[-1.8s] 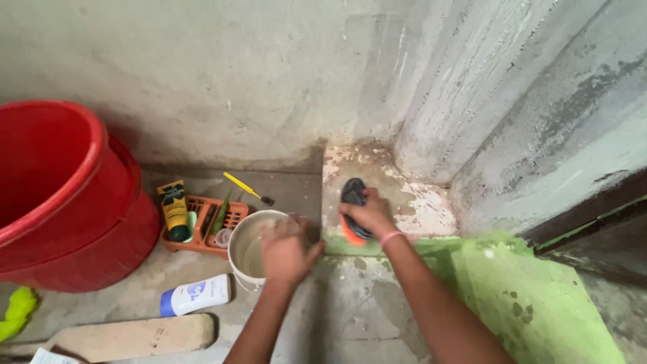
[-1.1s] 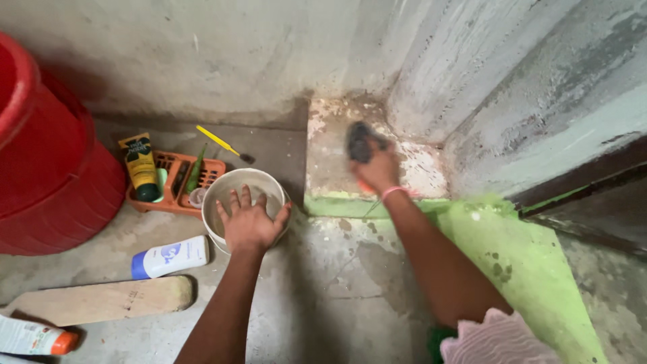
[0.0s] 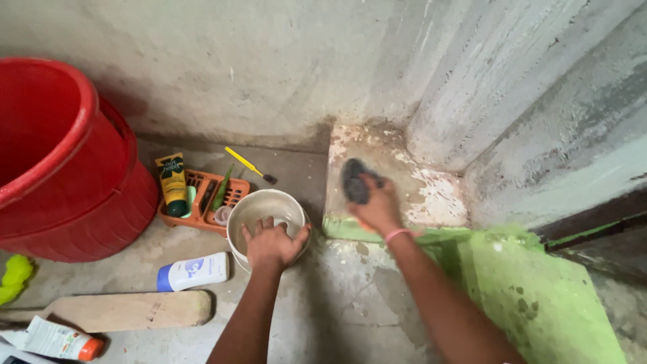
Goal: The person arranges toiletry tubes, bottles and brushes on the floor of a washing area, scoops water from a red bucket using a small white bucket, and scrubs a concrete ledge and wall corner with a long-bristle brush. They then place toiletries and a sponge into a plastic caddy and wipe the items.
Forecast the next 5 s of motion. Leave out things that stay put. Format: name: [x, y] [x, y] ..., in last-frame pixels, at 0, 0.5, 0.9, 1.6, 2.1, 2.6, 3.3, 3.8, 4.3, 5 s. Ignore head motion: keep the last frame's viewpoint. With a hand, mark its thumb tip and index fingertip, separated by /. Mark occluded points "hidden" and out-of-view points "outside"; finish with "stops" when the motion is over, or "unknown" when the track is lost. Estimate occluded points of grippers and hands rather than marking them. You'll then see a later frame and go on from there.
black scrub brush with orange bristles: [358, 188] [385, 148] [344, 152] [327, 171] [380, 144] [390, 180] [441, 199] [416, 203] [367, 189] [356, 191]
small white bucket: [266, 229] [266, 229] [266, 229] [266, 229] [266, 229] [266, 229] [266, 229] [266, 229] [266, 229] [277, 218]
left hand: [308, 227]/[283, 226] [308, 236]/[283, 229] [306, 234]/[281, 223] [305, 232]/[283, 225] [303, 234]/[279, 228] [306, 225]/[286, 222] [303, 222]/[280, 223] [299, 222]/[278, 222] [298, 221]/[279, 215] [271, 188]/[262, 195]
right hand: [350, 206]/[365, 175] [362, 155]/[393, 140] [339, 171]/[346, 140] [329, 195]/[324, 164] [367, 160]/[381, 139] [373, 194]/[395, 169] [417, 206]/[447, 184] [395, 212]/[424, 190] [348, 204]/[378, 183] [342, 209]/[360, 174]

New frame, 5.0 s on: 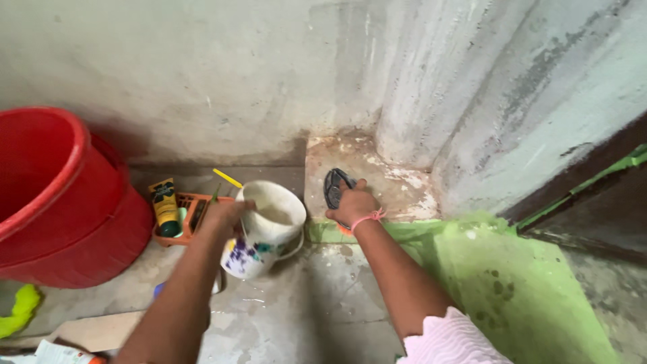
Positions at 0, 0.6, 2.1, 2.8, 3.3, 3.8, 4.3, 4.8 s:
black scrub brush with orange bristles: [338, 197] [336, 194] [355, 177] [319, 173] [303, 210] [295, 243] stops
small white bucket: [262, 229] [269, 205] [247, 231] stops
left hand: [259, 203]/[252, 211] [281, 181]/[260, 187] [274, 242]/[254, 212] [273, 236]/[266, 210] [222, 261]/[195, 244] outside outside [89, 361]/outside
right hand: [328, 217]/[344, 182] [322, 216]/[340, 180] [344, 200]/[367, 169] [316, 200]/[334, 164] [321, 241]/[312, 198] [201, 289]/[170, 266] outside/[125, 363] outside/[105, 356]

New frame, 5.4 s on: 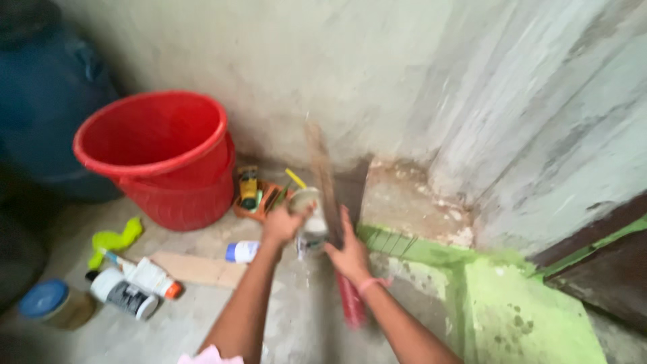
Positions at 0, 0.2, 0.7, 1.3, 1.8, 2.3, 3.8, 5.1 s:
small white bucket: [309, 217] [311, 218] [305, 223] [310, 217] [306, 231] [334, 186] [308, 204] [277, 282]
stick broom with red handle: [336, 231] [402, 244] [413, 258] [401, 261] [401, 265] [395, 263] [397, 264] [407, 266]
left hand: [316, 204]/[294, 201] [329, 240]/[311, 221] [297, 226]/[292, 238] [331, 200]/[313, 195] [314, 230]/[317, 200] [355, 209]/[369, 214] [308, 212]/[315, 202] [308, 286]/[300, 267]
right hand: [323, 244]/[346, 201] [386, 245]/[420, 223] [397, 265]/[418, 238] [388, 273]/[408, 242] [391, 287]/[411, 254] [380, 277]/[404, 247] [380, 275]/[406, 247] [396, 276]/[416, 242]

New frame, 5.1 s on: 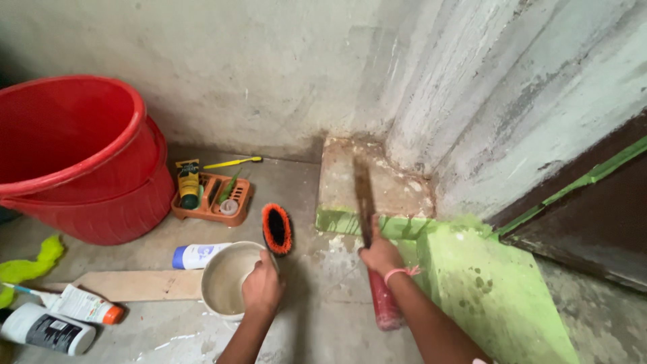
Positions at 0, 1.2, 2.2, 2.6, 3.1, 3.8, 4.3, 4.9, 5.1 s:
small white bucket: [239, 280] [233, 267] [236, 262] [237, 262] [236, 262] [236, 270] stops
stick broom with red handle: [372, 243] [381, 226] [386, 260] [399, 271] [393, 264] [372, 230] [397, 225] [399, 219] [379, 218]
left hand: [275, 276]/[263, 258] [275, 260]/[260, 248] [279, 255]/[263, 244] [278, 254]/[263, 243] [278, 255]/[263, 245] [276, 264]/[264, 253] stops
right hand: [363, 251]/[380, 214] [370, 230]/[391, 196] [374, 268]/[401, 235] [385, 274]/[411, 245] [375, 266]/[402, 234] [362, 239]/[378, 206] [386, 235]/[401, 200] [390, 227]/[405, 194] [363, 223]/[382, 211]

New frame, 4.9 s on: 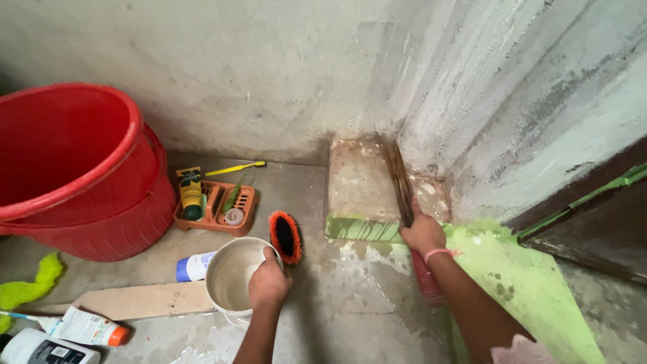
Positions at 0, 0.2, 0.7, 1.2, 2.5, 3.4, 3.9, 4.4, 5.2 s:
small white bucket: [244, 277] [243, 278] [246, 277] [246, 276] [248, 228] [233, 234] [221, 206] [270, 180] [271, 172]
stick broom with red handle: [409, 220] [388, 220] [391, 222] [367, 237] [306, 298] [319, 282] [358, 253] [333, 265] [355, 263]
left hand: [285, 270]/[271, 257] [284, 270]/[270, 258] [285, 273]/[273, 259] [287, 271]/[273, 258] [251, 227]/[286, 206] [263, 244]/[263, 219] [269, 233]/[280, 211] [325, 199]/[327, 193] [319, 209]/[333, 188]
right hand: [400, 230]/[415, 195] [372, 225]/[391, 212] [377, 225]/[402, 193] [356, 247]/[377, 207] [297, 307]/[300, 269] [310, 295]/[331, 257] [347, 256]/[373, 225] [322, 271]/[342, 237] [347, 276]/[366, 246]

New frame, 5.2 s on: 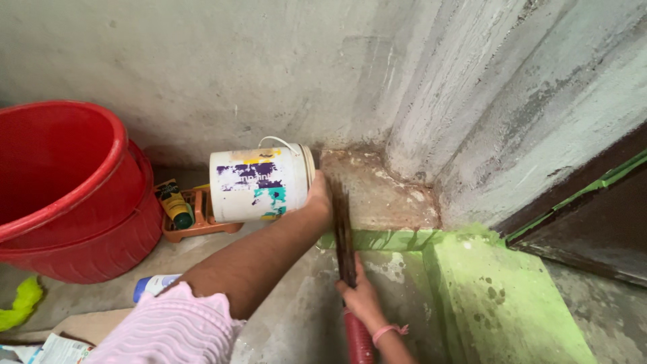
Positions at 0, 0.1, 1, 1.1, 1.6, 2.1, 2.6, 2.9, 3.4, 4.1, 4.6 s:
small white bucket: [261, 184] [255, 183] [206, 233] [209, 228] [209, 219] [243, 212] [269, 244] [276, 260] [292, 296] [283, 323] [283, 323]
stick broom with red handle: [348, 273] [336, 284] [340, 265] [381, 260] [377, 264] [376, 273] [383, 288] [395, 281] [350, 278] [349, 267] [390, 234]
left hand: [310, 219]/[324, 198] [300, 218]/[318, 198] [211, 241]/[208, 217] [209, 241]/[207, 217] [209, 230]/[208, 210] [231, 224]/[231, 207] [257, 251]/[258, 254] [265, 276]/[263, 281] [300, 340]/[300, 338] [322, 333]/[304, 270] [329, 330]/[298, 265]
right hand: [340, 286]/[359, 255] [330, 295]/[348, 260] [329, 269]/[346, 238] [367, 256]/[390, 229] [368, 267]/[385, 237] [363, 276]/[383, 244] [374, 296]/[390, 264] [383, 282]/[404, 253] [342, 288]/[355, 247] [340, 269]/[353, 232] [378, 232]/[394, 205]

